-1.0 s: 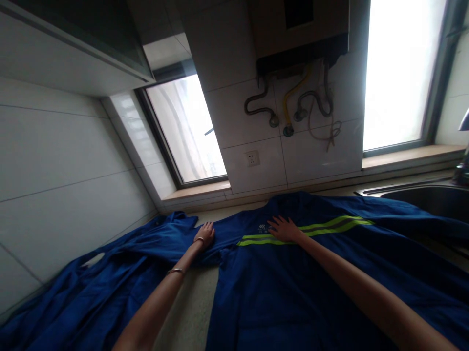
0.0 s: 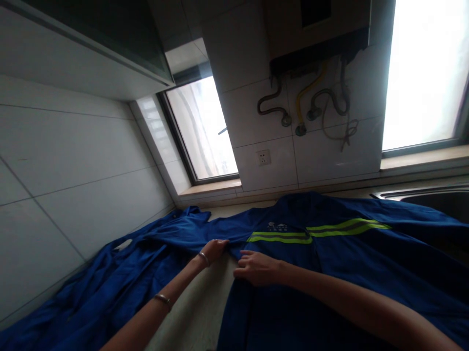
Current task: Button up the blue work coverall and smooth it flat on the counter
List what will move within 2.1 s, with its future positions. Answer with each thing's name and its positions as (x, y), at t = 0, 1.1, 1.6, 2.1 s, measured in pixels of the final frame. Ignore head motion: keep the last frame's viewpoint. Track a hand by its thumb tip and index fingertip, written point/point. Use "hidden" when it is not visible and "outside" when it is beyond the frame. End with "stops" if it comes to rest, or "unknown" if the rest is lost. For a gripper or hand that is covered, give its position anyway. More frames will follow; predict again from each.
right hand: (245, 278)/(240, 278) (242, 258)/(246, 255) (246, 246)/(246, 250) (286, 226)/(288, 217)

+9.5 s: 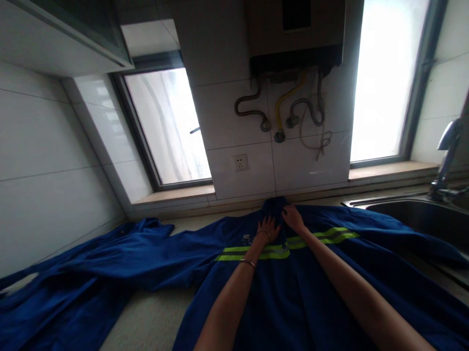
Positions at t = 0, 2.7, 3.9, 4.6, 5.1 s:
blue work coverall with yellow-green stripes: (293, 279) (294, 280) (300, 287) (297, 281) (295, 277)
left hand: (280, 226)/(275, 219) (251, 223)/(254, 220) (264, 243)/(262, 234) (305, 247)/(301, 235) (304, 247)/(301, 236)
right hand: (283, 212)/(283, 209) (255, 214)/(256, 211) (277, 229)/(270, 227) (331, 204)/(330, 205) (323, 205)/(322, 206)

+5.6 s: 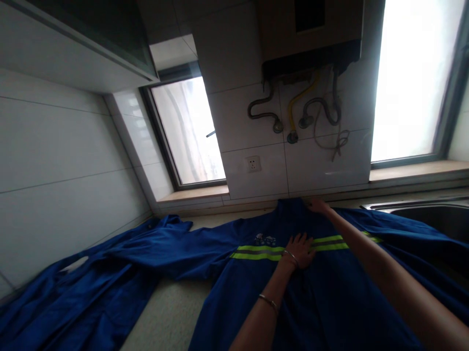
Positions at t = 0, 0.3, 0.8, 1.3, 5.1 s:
blue work coverall with yellow-green stripes: (308, 278) (306, 278) (310, 282) (310, 290) (316, 299)
left hand: (317, 251)/(313, 238) (323, 257)/(317, 240) (322, 255)/(316, 240) (401, 314)/(381, 276) (255, 230)/(252, 231)

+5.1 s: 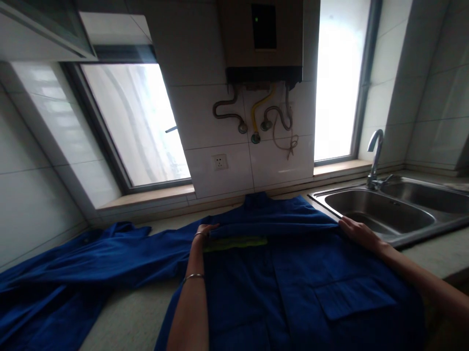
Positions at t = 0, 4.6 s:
left hand: (223, 224)/(220, 225) (197, 250)/(199, 240)
right hand: (346, 226)/(340, 227) (284, 228)/(285, 218)

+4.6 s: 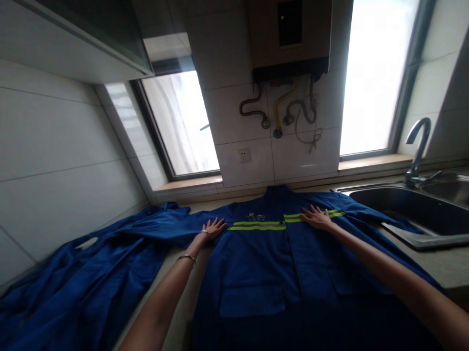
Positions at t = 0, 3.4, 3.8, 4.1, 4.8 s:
blue work coverall with yellow-green stripes: (290, 252) (281, 246) (284, 249) stops
left hand: (225, 226)/(226, 219) (275, 224)/(276, 218) (262, 223)/(268, 218) (263, 224)/(269, 220) (267, 226)/(274, 225)
right hand: (301, 216)/(303, 208) (274, 202)/(273, 200) (277, 229)/(285, 230) (283, 231)/(287, 234) (283, 230)/(289, 231)

